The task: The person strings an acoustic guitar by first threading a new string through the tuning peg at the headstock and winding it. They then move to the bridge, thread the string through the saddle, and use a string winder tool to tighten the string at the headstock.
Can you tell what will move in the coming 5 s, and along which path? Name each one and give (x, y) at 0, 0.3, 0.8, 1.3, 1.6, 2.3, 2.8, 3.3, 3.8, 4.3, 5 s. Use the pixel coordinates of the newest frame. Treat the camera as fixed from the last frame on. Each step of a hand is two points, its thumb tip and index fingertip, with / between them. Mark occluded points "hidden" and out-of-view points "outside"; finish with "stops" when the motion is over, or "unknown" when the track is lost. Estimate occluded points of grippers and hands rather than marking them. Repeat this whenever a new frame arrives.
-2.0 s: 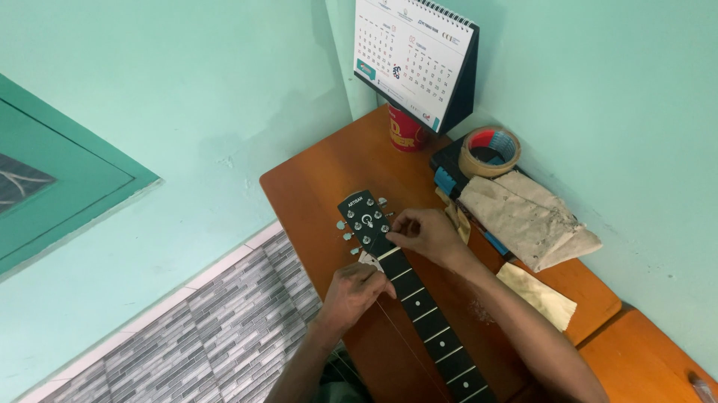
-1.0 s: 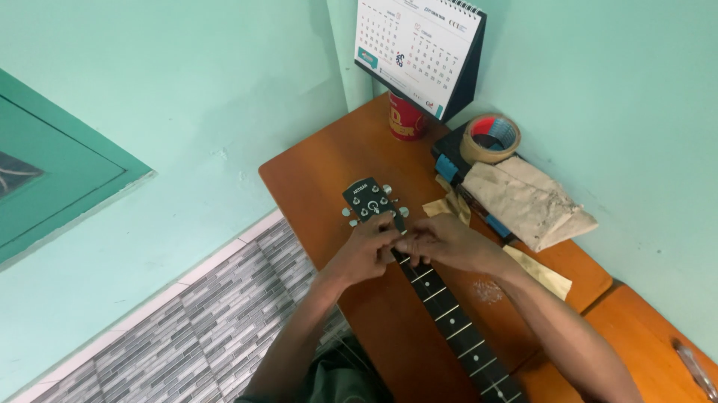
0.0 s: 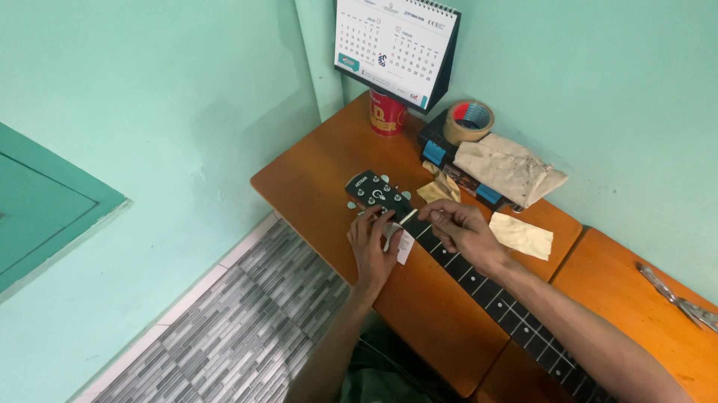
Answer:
white paper tag: (404, 247) (400, 246) (385, 257) (369, 269) (335, 235) (347, 267) (339, 269) (328, 270) (348, 264) (369, 257) (364, 266)
loose guitar strings: (432, 218) (430, 223) (420, 225) (375, 229) (367, 226) (378, 213) (369, 222) (355, 220) (363, 224) (365, 223) (373, 225)
left hand: (400, 229)/(392, 211) (399, 232)/(391, 214) (393, 239)/(408, 235) (369, 219)/(382, 217) (324, 193)/(336, 184) (365, 215)/(376, 209) (358, 214)/(377, 218) (347, 213)/(359, 217) (358, 227)/(360, 221) (367, 222)/(360, 217) (368, 230)/(365, 226)
right hand: (436, 213)/(422, 219) (431, 222)/(417, 226) (423, 220)/(412, 225) (378, 225)/(373, 230) (374, 231)/(362, 241) (388, 209)/(381, 213) (378, 222)/(376, 220) (368, 222)/(362, 218) (372, 224)/(371, 223) (369, 225)/(367, 228) (379, 220)/(382, 224)

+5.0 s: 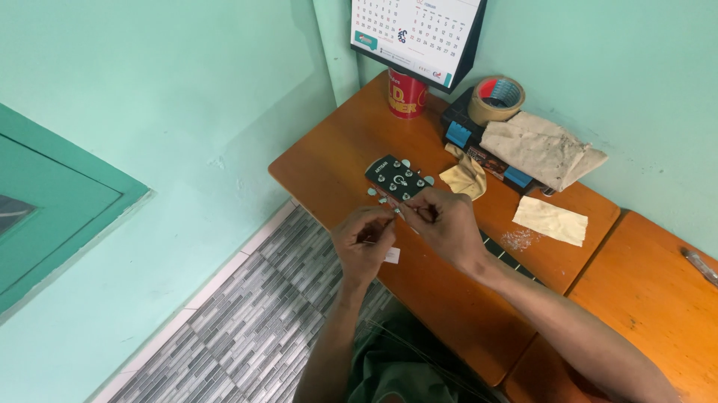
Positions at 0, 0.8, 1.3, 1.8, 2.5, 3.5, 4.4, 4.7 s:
white paper tag: (392, 255) (388, 267) (386, 275) (373, 246) (359, 217) (387, 213) stops
loose guitar strings: (399, 213) (398, 216) (402, 223) (407, 219) (404, 229) (518, 401) outside outside
left hand: (395, 219)/(393, 214) (392, 221)/(394, 218) (389, 239)/(392, 224) (398, 228)/(402, 221) (342, 181)/(333, 170) (326, 208)/(319, 194) outside/(571, 357) outside
right hand: (407, 208)/(410, 212) (409, 212)/(412, 214) (408, 219)/(410, 226) (414, 215)/(414, 222) (417, 244)/(412, 242) (446, 278)/(452, 261) outside/(660, 352) outside/(696, 388)

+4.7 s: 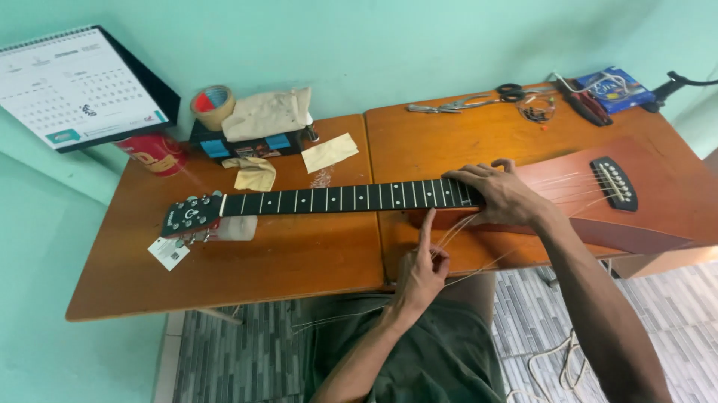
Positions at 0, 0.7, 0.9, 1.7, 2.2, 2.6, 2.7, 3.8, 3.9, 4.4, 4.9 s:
loose guitar strings: (454, 232) (446, 225) (439, 229) (469, 240) (421, 190) (389, 155) (387, 156) (410, 161) (410, 159) (388, 162) (375, 160)
left hand: (443, 262)/(433, 212) (423, 249)/(420, 228) (423, 262)/(420, 249) (479, 276)/(460, 234) (370, 209)/(374, 211) (227, 135)/(231, 137) (236, 139)/(237, 139) (545, 188)/(556, 181) (538, 186)/(542, 187) (453, 185)/(451, 187) (403, 178)/(405, 180)
right hand: (469, 232)/(447, 177) (448, 225)/(444, 169) (448, 222)/(447, 166) (473, 258)/(468, 195) (489, 217)/(501, 170) (474, 175)/(465, 150) (464, 175)/(456, 151) (624, 196)/(618, 189) (635, 207)/(629, 200) (479, 115)/(481, 105) (450, 114)/(447, 110)

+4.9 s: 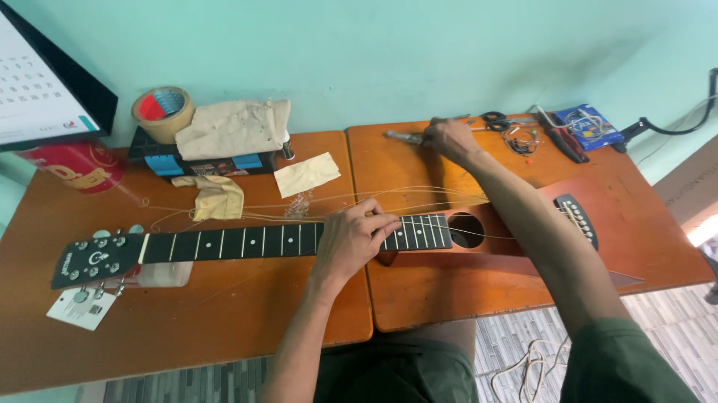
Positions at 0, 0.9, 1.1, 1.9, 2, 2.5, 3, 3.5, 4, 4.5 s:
silver metal pliers: (413, 138) (687, 231) (675, 236) (636, 209) (634, 209) (614, 206) (545, 205) (508, 210) (580, 194) (659, 204)
loose guitar strings: (365, 198) (435, 209) (434, 210) (419, 201) stops
left hand: (398, 222)/(398, 223) (433, 237)/(429, 236) (420, 231)/(419, 238) (402, 222)/(401, 227) stops
right hand: (430, 144)/(427, 140) (640, 231)/(667, 219) (630, 228)/(664, 220) (594, 213)/(639, 194) (595, 213)/(640, 194) (582, 216)/(612, 192) (535, 225)/(546, 198) (520, 235)/(522, 208) (555, 209)/(581, 187) (636, 200)/(643, 192)

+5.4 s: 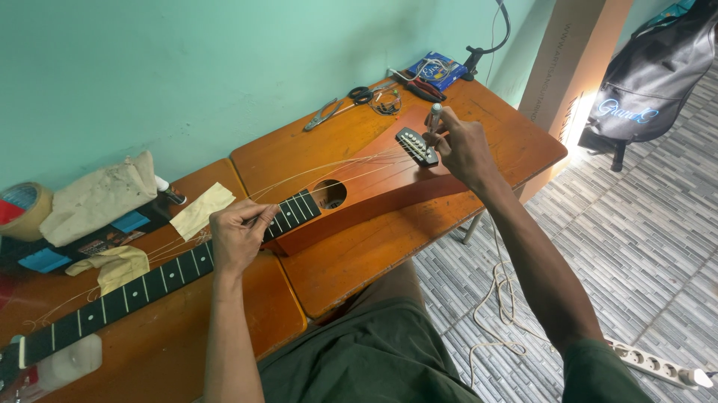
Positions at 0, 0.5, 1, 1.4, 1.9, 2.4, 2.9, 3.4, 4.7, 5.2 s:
silver metal pliers: (434, 123) (430, 122) (427, 123) (427, 122) (425, 123) (412, 128) (394, 151) (382, 166) (440, 121) (399, 143)
right hand: (432, 138)/(433, 125) (421, 136)/(429, 127) (424, 136)/(426, 126) (422, 136)/(426, 125) (420, 138)/(425, 127) (411, 141)/(414, 126) (413, 160)/(398, 149) (410, 171)/(398, 162) (432, 128)/(432, 132) (408, 144)/(401, 143)

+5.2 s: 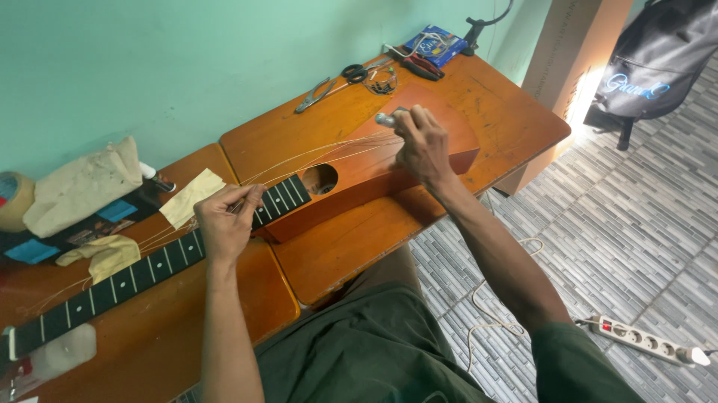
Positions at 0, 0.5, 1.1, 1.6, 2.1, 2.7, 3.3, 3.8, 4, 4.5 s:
silver metal pliers: (394, 123) (453, 93) (443, 98) (414, 105) (392, 112) (449, 89) (436, 92) (404, 115) (388, 121) (384, 123)
loose guitar strings: (278, 171) (279, 168) (275, 171) (272, 170) (295, 160) (281, 166) (275, 165) (274, 164) (275, 164) (281, 157)
left hand: (260, 186)/(264, 188) (261, 180)/(264, 184) (258, 182)/(263, 187) (260, 183)/(263, 188) (272, 178)/(272, 180) (265, 181)/(267, 184) (268, 178)/(271, 184) (268, 177)/(269, 190) (265, 179)/(269, 188) (263, 168)/(261, 161)
right hand: (403, 124)/(395, 123) (440, 106)/(432, 101) (436, 104)/(430, 101) (415, 111)/(407, 112) (415, 120)/(402, 115) (439, 100)/(431, 100) (429, 100)/(420, 102) (417, 113)/(396, 111) (401, 125)/(395, 121) (407, 132)/(392, 119)

